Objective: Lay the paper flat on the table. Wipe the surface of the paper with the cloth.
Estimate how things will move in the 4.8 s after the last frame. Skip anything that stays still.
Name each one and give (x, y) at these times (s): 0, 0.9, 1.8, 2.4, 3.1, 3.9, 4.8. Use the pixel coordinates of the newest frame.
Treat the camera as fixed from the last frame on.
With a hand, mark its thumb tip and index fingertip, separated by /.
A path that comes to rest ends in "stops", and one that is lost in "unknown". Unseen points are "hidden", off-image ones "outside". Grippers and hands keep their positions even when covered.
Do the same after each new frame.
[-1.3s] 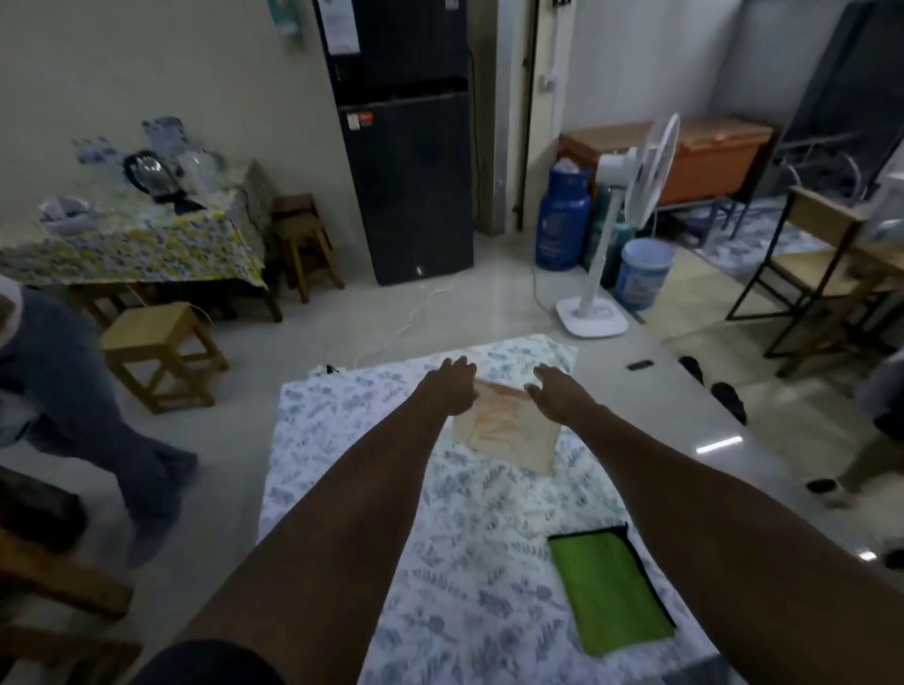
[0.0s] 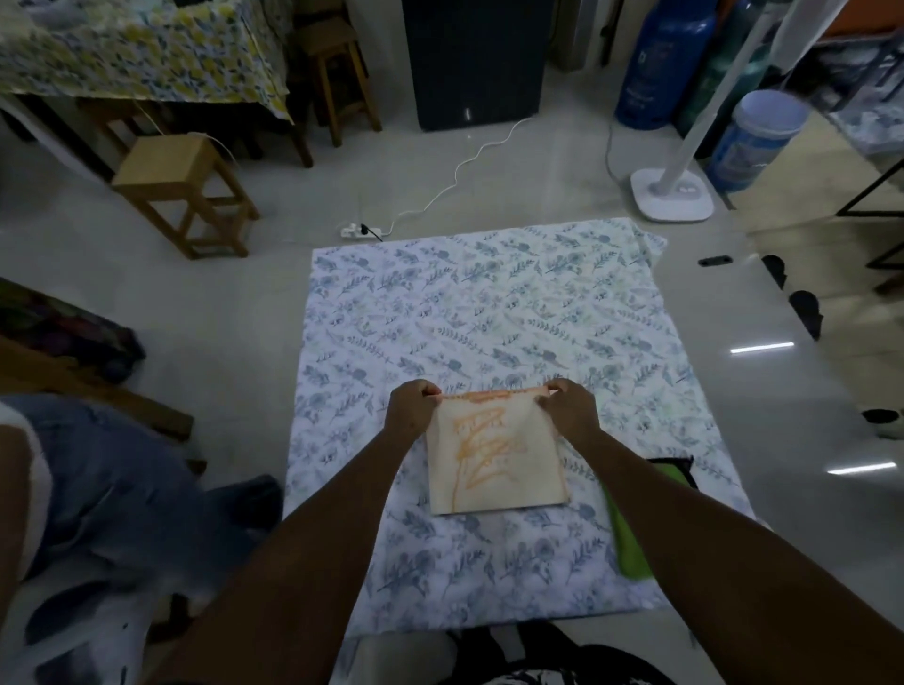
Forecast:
green cloth with black trim: (643, 517) (648, 507) (511, 447) (485, 439) (507, 447) (486, 468) (496, 460)
left hand: (438, 398)/(437, 400) (553, 505)/(548, 469) (441, 504)/(433, 437) (442, 505)/(419, 431) (444, 503)/(406, 428) (444, 502)/(422, 430) (440, 504)/(420, 429)
right hand: (538, 400)/(546, 392) (641, 509)/(633, 492) (491, 455)/(480, 426) (459, 451)/(455, 423) (487, 460)/(474, 436) (462, 491)/(453, 463) (468, 480)/(460, 450)

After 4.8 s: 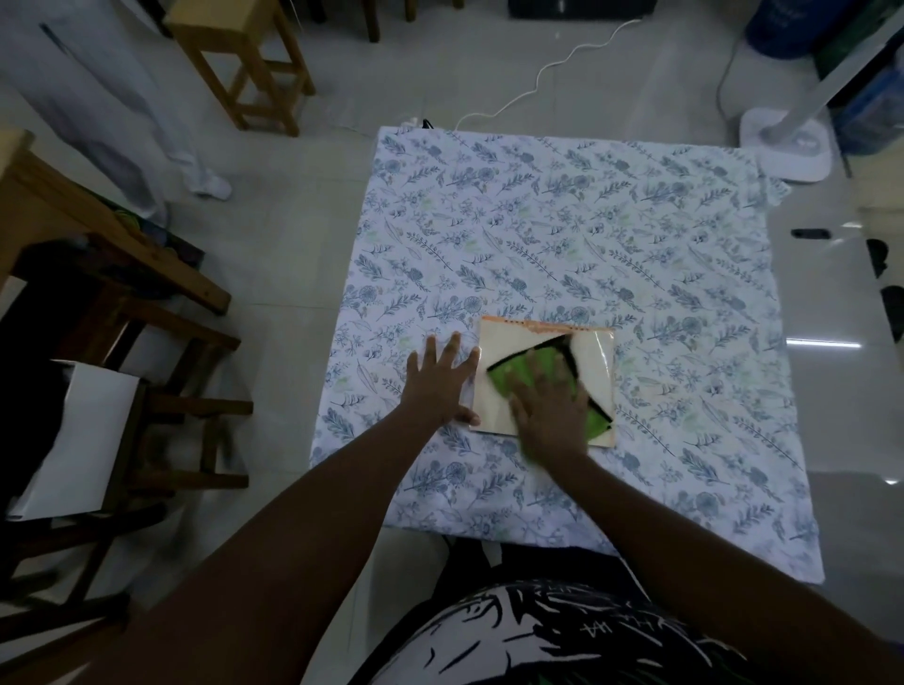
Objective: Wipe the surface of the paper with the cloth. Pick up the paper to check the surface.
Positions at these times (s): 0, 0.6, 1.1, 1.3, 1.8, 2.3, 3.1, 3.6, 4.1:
green cloth with black trim: (547, 390) (525, 391) (562, 409) (596, 366) (590, 409) (537, 375) (659, 417) (675, 434) (675, 434)
left hand: (479, 422)/(470, 344) (480, 421)/(452, 337) (472, 415)/(480, 344) (467, 403)/(483, 342) (472, 419)/(483, 346) (477, 423)/(459, 335) (524, 423)/(523, 369) (513, 389)/(486, 354) (489, 368)/(476, 366)
right hand: (513, 403)/(510, 373) (505, 408)/(489, 380) (540, 434)/(521, 406) (572, 366)/(565, 339) (565, 408)/(567, 369) (513, 384)/(505, 356) (640, 434)/(638, 390) (608, 400)/(623, 382) (606, 376)/(618, 372)

